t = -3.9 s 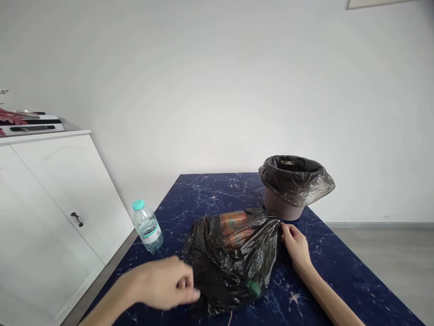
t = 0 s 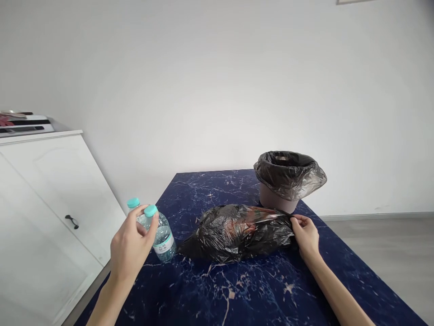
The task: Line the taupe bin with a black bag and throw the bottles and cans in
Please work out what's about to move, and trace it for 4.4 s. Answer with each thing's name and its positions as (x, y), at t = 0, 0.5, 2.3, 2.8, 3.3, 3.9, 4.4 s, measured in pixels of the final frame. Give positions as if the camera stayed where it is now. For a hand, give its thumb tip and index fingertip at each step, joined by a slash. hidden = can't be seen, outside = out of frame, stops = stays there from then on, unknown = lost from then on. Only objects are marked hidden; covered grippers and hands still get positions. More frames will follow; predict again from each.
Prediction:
clear water bottle with teal cap: (161, 237) (165, 224) stops
orange soda can: hidden hidden (201, 234) (184, 243) (162, 254) (142, 257) (136, 257)
left hand: (157, 215)/(148, 210) (164, 203)/(157, 196) (203, 247)/(196, 228) unknown

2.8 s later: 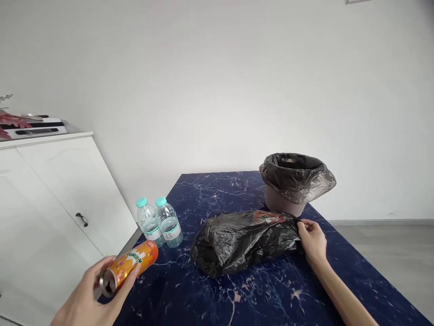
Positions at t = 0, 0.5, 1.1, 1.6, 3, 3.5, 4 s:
orange soda can: (190, 243) (169, 253) (150, 254) (143, 254) (143, 248) stops
loose black plastic bag: (243, 241) (244, 241) (243, 242) (242, 241) (248, 233) (250, 228) (249, 235)

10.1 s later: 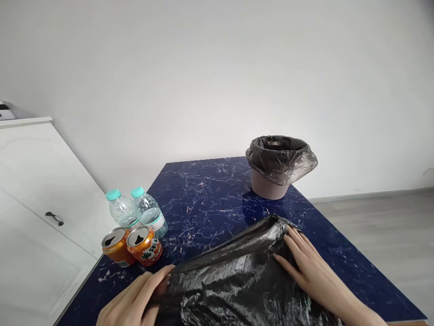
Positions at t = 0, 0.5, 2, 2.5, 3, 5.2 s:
loose black plastic bag: (234, 279) (247, 271) (226, 280) (230, 286) (231, 282) (246, 264)
right hand: (278, 259)/(279, 238) (261, 254)/(256, 230) (310, 299)/(287, 267) (310, 280)/(314, 296) (302, 266)/(312, 283) (304, 247)/(319, 269)

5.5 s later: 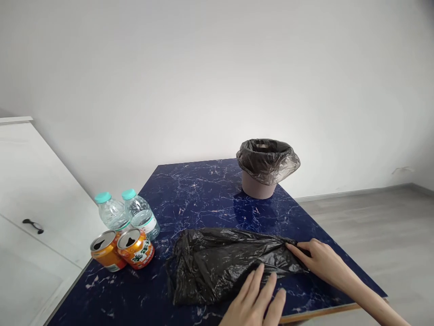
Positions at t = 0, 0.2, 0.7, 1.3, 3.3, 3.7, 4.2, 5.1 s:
loose black plastic bag: (234, 263) (236, 261) (240, 256) (234, 259) (268, 252) (265, 242) (260, 227) (257, 233)
right hand: (289, 244)/(299, 262) (289, 245)/(296, 260) (287, 238)/(289, 225) (250, 259)/(246, 233) (278, 249)/(268, 251) (282, 242)/(279, 246) (256, 240)/(254, 219) (258, 241)/(256, 223)

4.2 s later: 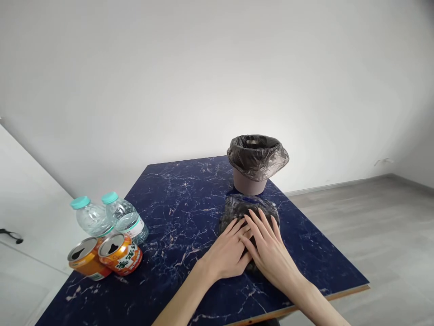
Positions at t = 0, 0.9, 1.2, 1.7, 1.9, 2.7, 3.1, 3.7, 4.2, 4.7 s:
loose black plastic bag: (250, 226) (247, 232) (239, 230) (235, 229) (236, 237) (216, 208) (211, 199) (209, 196) (209, 196) (229, 181)
taupe bin with black liner: (254, 165) (254, 165) (254, 165) (254, 165) (254, 165) (254, 165) (254, 165) (250, 167) (263, 180) (280, 193)
left hand: (256, 252)/(263, 228) (252, 249)/(249, 227) (244, 236)/(241, 214) (222, 228)/(222, 215) (207, 221)/(209, 216) (201, 220)/(203, 220) (203, 222)/(205, 220) (219, 231)/(214, 214) (223, 222)/(217, 209) (247, 204)/(243, 196)
right hand: (245, 240)/(243, 217) (249, 239)/(247, 221) (242, 239)/(238, 220) (234, 258)/(231, 231) (220, 292)/(220, 257) (207, 245)/(208, 224) (207, 230)/(206, 214) (245, 167)/(246, 151) (267, 168)/(266, 166) (303, 191)/(296, 184)

